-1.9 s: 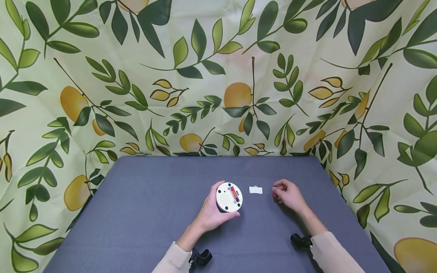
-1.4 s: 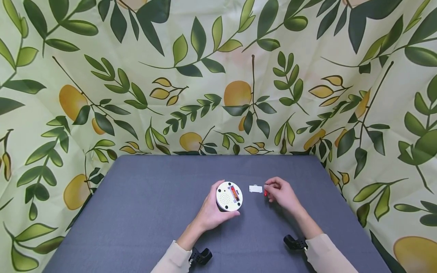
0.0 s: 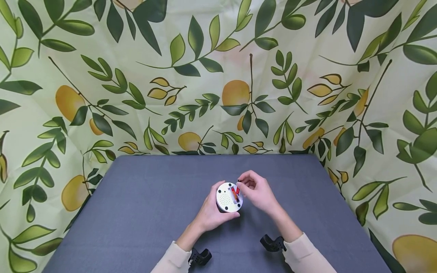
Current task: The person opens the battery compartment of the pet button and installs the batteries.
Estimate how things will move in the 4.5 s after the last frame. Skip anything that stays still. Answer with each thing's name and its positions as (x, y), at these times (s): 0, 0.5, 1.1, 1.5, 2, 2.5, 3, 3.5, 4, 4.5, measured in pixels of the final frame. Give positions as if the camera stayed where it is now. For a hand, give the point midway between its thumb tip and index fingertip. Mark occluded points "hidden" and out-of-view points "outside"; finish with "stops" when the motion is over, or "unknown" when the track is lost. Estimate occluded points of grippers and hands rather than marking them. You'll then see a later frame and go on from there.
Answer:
red and black battery: (238, 189) (233, 195) (232, 196) (233, 197) (233, 198) (230, 195) stops
right hand: (241, 184) (234, 191) (234, 188) (233, 192) (233, 193) (239, 187) (251, 183) (256, 186) stops

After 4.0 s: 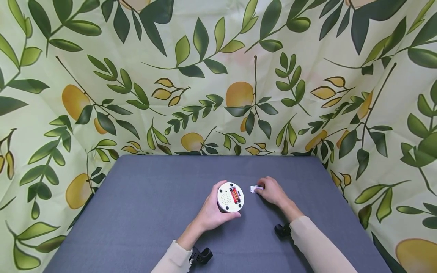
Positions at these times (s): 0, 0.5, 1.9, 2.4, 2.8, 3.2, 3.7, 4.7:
white battery cover: (257, 190) (256, 190) (249, 185) (244, 186) (239, 188) (236, 191) stops
right hand: (259, 190) (259, 189) (254, 184) (250, 185) (244, 186) (240, 190) (238, 192) (240, 195)

